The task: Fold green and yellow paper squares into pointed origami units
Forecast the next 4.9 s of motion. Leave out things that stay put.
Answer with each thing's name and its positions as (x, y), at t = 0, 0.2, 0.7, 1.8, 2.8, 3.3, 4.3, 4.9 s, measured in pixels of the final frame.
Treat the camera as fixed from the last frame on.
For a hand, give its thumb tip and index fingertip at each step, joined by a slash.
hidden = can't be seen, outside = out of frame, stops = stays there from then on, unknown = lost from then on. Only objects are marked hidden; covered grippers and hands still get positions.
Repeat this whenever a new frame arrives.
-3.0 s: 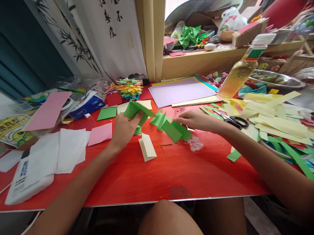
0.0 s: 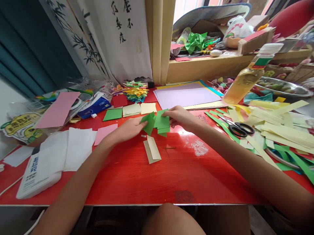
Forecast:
creased green paper square: (149, 123) (155, 123) (149, 119) (150, 122) (148, 123) (142, 115) (137, 111) (134, 108)
folded pale yellow paper: (152, 149) (152, 149) (152, 149) (152, 149) (152, 149) (152, 149) (152, 149) (147, 134)
left hand: (150, 121)/(151, 126) (157, 121)/(155, 131) (153, 115)/(163, 117) (155, 122)/(164, 122) (155, 121)/(162, 125) (146, 112)/(155, 112) (141, 108)/(149, 109) (136, 106)/(140, 107)
right hand: (162, 115)/(164, 120) (163, 118)/(165, 123) (161, 111)/(160, 123) (161, 126)/(161, 107) (167, 112)/(157, 113) (169, 118)/(167, 122) (165, 119)/(169, 127) (158, 154)/(152, 153)

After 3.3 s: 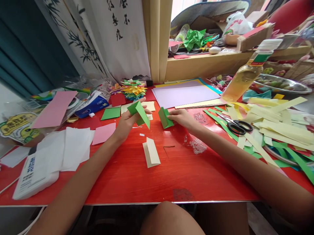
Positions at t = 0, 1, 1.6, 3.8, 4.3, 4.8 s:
creased green paper square: (139, 113) (134, 110) (131, 107) (176, 144) (162, 128) (166, 134)
folded pale yellow paper: (151, 153) (151, 153) (145, 133) (142, 124) stops
left hand: (143, 111)/(152, 110) (138, 106)/(146, 107) (134, 104)/(138, 106) (170, 140)/(174, 137) (161, 126)/(162, 121) (157, 128)/(160, 127)
right hand: (167, 117)/(166, 121) (163, 117)/(167, 126) (156, 153)/(150, 152) unknown

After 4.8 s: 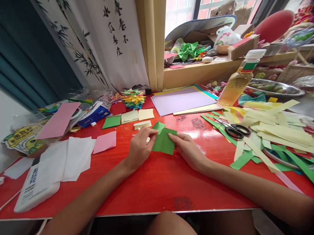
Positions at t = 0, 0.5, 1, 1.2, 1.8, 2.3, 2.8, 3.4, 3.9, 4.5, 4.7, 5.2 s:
creased green paper square: (164, 141) (167, 145) (167, 145) (168, 146) (169, 145) (168, 146) (167, 148) (166, 150) (166, 148) (166, 152) (166, 154) (162, 138)
left hand: (156, 136)/(158, 134) (158, 146)/(162, 143) (159, 146)/(162, 142) (160, 144)/(162, 143) (163, 138)/(164, 131) (164, 137)/(162, 141) (160, 135)/(161, 139) (161, 134)/(160, 140) (162, 141)/(162, 134) (164, 139)/(161, 142) (164, 141)/(161, 144) (156, 130)/(153, 135)
right hand: (170, 134)/(161, 135) (169, 135)/(162, 139) (168, 137)/(163, 140) (167, 139)/(164, 143) (166, 140)/(165, 144) (167, 140)/(162, 139) (170, 139)/(162, 133) (168, 137)/(159, 136) (168, 137)/(162, 141) (167, 139)/(163, 145) (166, 141)/(164, 146) (174, 128)/(171, 135)

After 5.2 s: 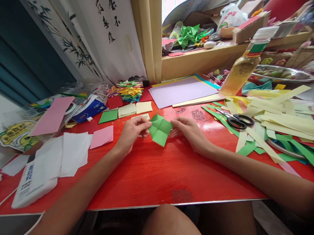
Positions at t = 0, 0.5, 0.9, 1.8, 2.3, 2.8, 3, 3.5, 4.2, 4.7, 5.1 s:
creased green paper square: (160, 131) (163, 131) (164, 133) (165, 136) (167, 137) (166, 138) (167, 140) (169, 147) (163, 124) (165, 125) (163, 130)
left hand: (153, 123)/(150, 128) (162, 129)/(158, 132) (159, 126)/(160, 131) (159, 125)/(158, 131) (162, 131)/(158, 135) (161, 132)/(157, 135) (160, 129)/(158, 133) (164, 133)/(161, 138) (153, 121)/(152, 125) (162, 130)/(157, 134) (162, 130)/(157, 133)
right hand: (172, 120)/(169, 127) (166, 131)/(161, 125) (171, 128)/(160, 121) (168, 128)/(160, 122) (167, 128)/(161, 130) (166, 129)/(162, 133) (166, 129)/(161, 135) (162, 137)/(164, 144) (171, 120)/(165, 128) (165, 129)/(165, 135) (165, 130)/(162, 135)

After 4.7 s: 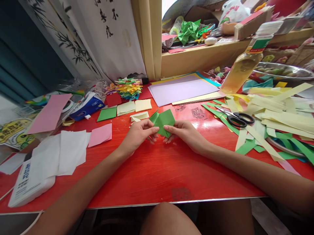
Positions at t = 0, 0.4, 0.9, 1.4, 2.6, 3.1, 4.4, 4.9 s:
creased green paper square: (164, 123) (162, 129) (163, 129) (165, 131) (162, 138) (161, 141) (162, 129) (164, 125)
left hand: (161, 128)/(156, 132) (161, 128)/(156, 132) (158, 125)/(158, 124) (157, 126)/(162, 123) (162, 130)/(159, 130) (162, 129)/(160, 132) (160, 128)/(160, 126) (155, 127)/(160, 128)
right hand: (165, 127)/(165, 133) (165, 128)/(162, 134) (167, 125)/(161, 130) (171, 121)/(164, 121) (165, 130)/(162, 134) (163, 133)/(163, 139) (167, 126)/(162, 125) (170, 122)/(165, 120)

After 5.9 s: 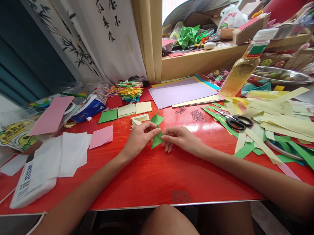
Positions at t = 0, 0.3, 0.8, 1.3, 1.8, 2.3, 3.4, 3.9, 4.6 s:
creased green paper square: (158, 139) (166, 132) (164, 131) (164, 128) (162, 128) (161, 133) (163, 131) (163, 130) (160, 131)
left hand: (161, 129)/(158, 133) (161, 130)/(157, 132) (162, 131)/(160, 135) (160, 129)/(160, 127) (159, 128)/(162, 128) (162, 130)/(159, 130) (164, 135)/(166, 127) (165, 137)/(168, 124) (161, 134)/(167, 125)
right hand: (162, 137)/(163, 142) (168, 126)/(167, 133) (165, 129)/(165, 133) (168, 126)/(167, 123) (168, 125)/(165, 125) (166, 130)/(163, 130) (166, 129)/(166, 135) (165, 131)/(162, 135) (167, 127)/(161, 134)

